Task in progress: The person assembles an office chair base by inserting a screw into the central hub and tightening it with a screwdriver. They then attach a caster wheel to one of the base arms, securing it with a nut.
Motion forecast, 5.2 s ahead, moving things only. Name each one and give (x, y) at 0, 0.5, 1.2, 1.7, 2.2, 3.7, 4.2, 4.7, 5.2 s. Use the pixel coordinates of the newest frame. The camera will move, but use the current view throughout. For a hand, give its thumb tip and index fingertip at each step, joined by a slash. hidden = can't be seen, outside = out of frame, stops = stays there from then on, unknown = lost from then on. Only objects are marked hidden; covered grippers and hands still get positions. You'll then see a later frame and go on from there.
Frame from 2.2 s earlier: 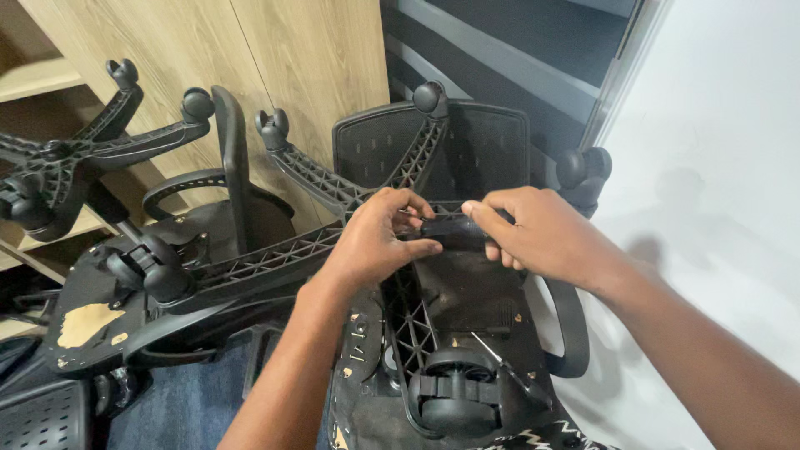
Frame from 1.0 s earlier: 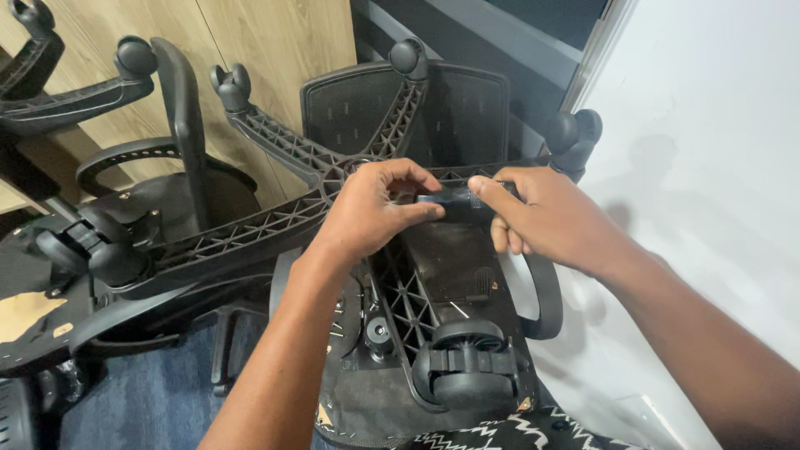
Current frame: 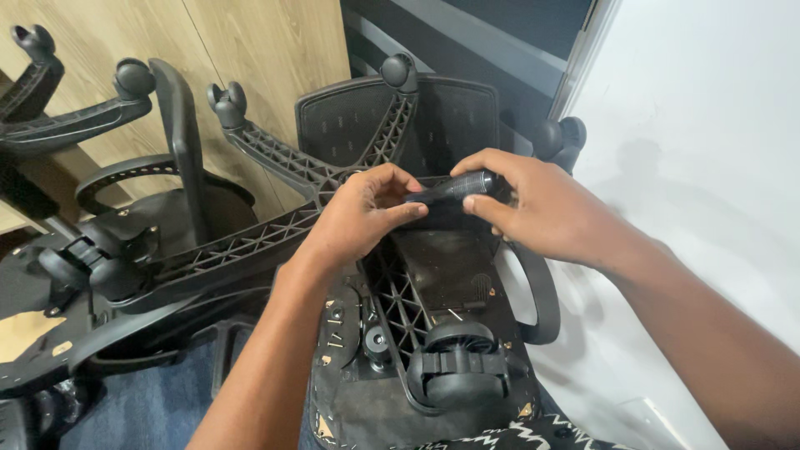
black thick-handled screwdriver: (450, 190) (451, 188) (456, 186) (451, 184) (451, 187) (430, 193) stops
left hand: (428, 212)/(420, 197) (422, 210)/(421, 197) (427, 205)/(425, 188) (424, 203)/(418, 182) (422, 207)/(418, 197) (423, 215)/(410, 189) (419, 219)/(401, 185) (413, 223)/(401, 181) (412, 212)/(399, 182)
right hand: (467, 204)/(460, 181) (462, 202)/(457, 163) (467, 209)/(459, 179) (461, 207)/(459, 168) (450, 209)/(457, 172) (446, 190)/(472, 212) (443, 187)/(457, 201) (440, 200)/(435, 179) (433, 211)/(416, 163)

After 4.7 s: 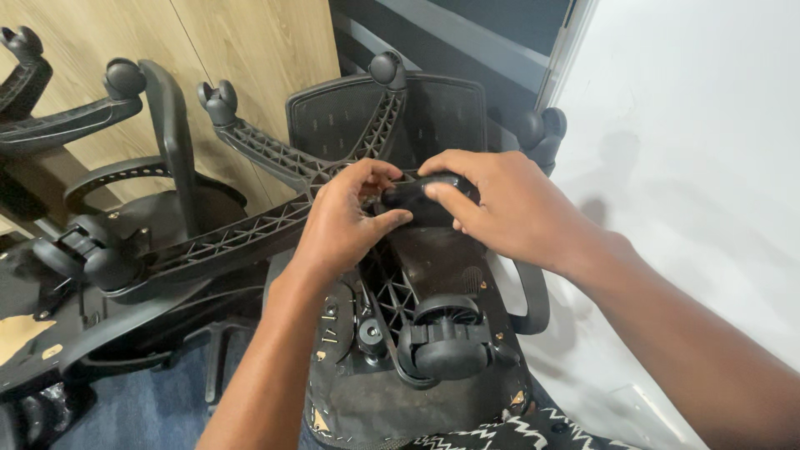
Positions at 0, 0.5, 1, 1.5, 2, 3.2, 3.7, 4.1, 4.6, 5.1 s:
black thick-handled screwdriver: (418, 193) (419, 187) (413, 181) (418, 178) (430, 169) (445, 166) (488, 158) (494, 160) (506, 154) (503, 152)
left hand: (406, 218)/(394, 178) (406, 208)/(392, 179) (403, 206)/(384, 183) (400, 212)/(394, 183) (399, 209)/(395, 181) (429, 198)/(408, 161) (464, 186)/(454, 173) (470, 193)/(468, 161) (499, 184)/(491, 145) (492, 178)/(480, 153)
right hand: (433, 194)/(427, 175) (426, 203)/(408, 157) (417, 202)/(402, 146) (415, 192)/(406, 141) (417, 184)/(426, 144) (456, 154)/(459, 166) (503, 150)/(507, 142) (497, 139)/(532, 171) (514, 140)/(537, 162) (517, 145)/(541, 162)

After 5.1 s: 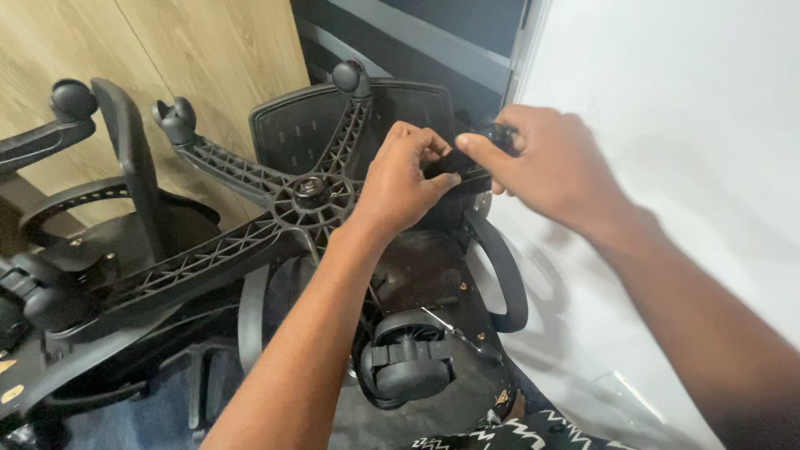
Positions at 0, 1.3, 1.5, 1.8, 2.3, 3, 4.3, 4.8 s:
black thick-handled screwdriver: (460, 155) (446, 162) (432, 165) (406, 171) (422, 146) (382, 184) (395, 286) (395, 285)
left hand: (453, 181)/(439, 157) (436, 196)/(428, 170) (426, 208)/(407, 190) (410, 223)/(410, 185) (416, 273)/(353, 225) (334, 351)/(297, 271) (350, 253)/(355, 247) (354, 247)/(358, 241)
right hand: (470, 147)/(496, 162) (432, 186)/(442, 163) (406, 188)/(453, 186) (400, 195)/(423, 185) (416, 128)/(438, 133) (409, 169)/(394, 155) (404, 308)/(419, 294) (385, 316)/(398, 306)

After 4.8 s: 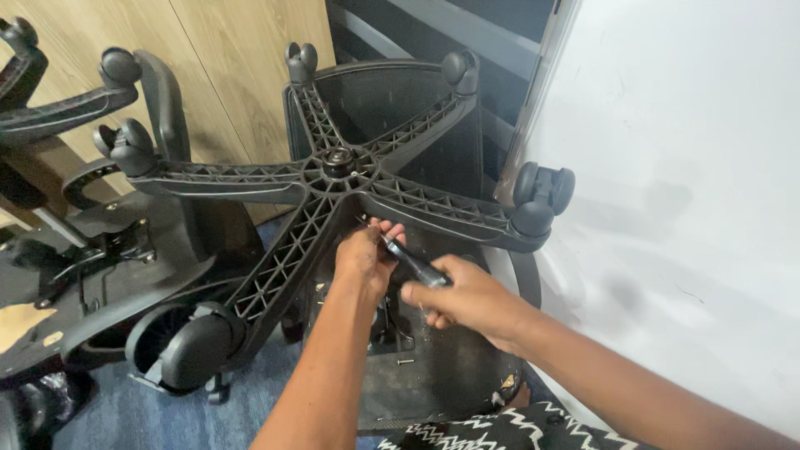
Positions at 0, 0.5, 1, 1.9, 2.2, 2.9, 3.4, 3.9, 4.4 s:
black thick-handled screwdriver: (418, 265) (413, 264) (410, 246) (416, 236) (407, 237) (418, 246) (417, 248) (413, 256) (418, 259)
right hand: (409, 293)/(421, 285) (417, 254)/(408, 275) (418, 236)/(395, 245) (402, 266)/(428, 235) (413, 225)/(413, 265) (428, 227)/(406, 260) (414, 232)/(401, 263) (408, 274)/(419, 268) (413, 283)/(430, 258)

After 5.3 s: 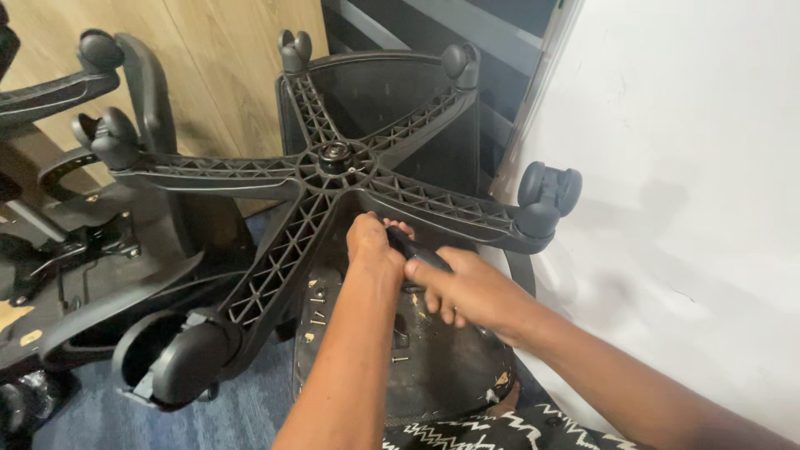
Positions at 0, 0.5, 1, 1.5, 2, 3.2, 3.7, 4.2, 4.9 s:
left hand: (373, 213)/(380, 217) (371, 213)/(377, 213) (373, 209)/(380, 202) (369, 210)/(376, 199) (366, 208)/(375, 190) (371, 209)/(374, 203) stops
right hand: (414, 267)/(427, 288) (430, 245)/(420, 274) (431, 246)/(416, 272) (423, 266)/(439, 287) (426, 280)/(442, 259) (422, 285)/(442, 276) (417, 285)/(434, 264) (432, 292)/(448, 268) (442, 251)/(430, 282)

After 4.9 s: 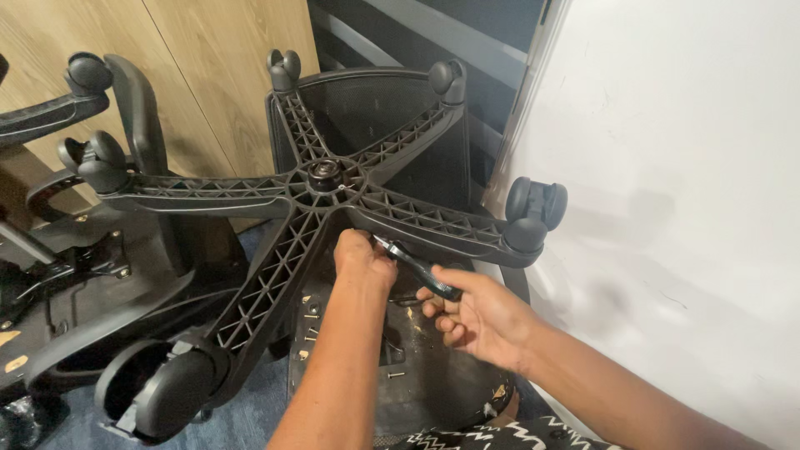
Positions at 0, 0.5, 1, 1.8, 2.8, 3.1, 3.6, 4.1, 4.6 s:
left hand: (364, 232)/(371, 219) (368, 232)/(375, 223) (365, 233)/(371, 225) (371, 229)/(379, 215) (376, 230)/(382, 219) (377, 222)/(373, 222) (374, 225)/(377, 220) (370, 221)/(376, 219) (369, 216)/(373, 217)
right hand: (434, 267)/(423, 297) (419, 292)/(420, 305) (415, 311)/(436, 294) (413, 290)/(430, 289) (412, 305)/(430, 288) (430, 277)/(409, 305) (432, 275)/(411, 302) (437, 274)/(424, 297) (447, 269)/(423, 294)

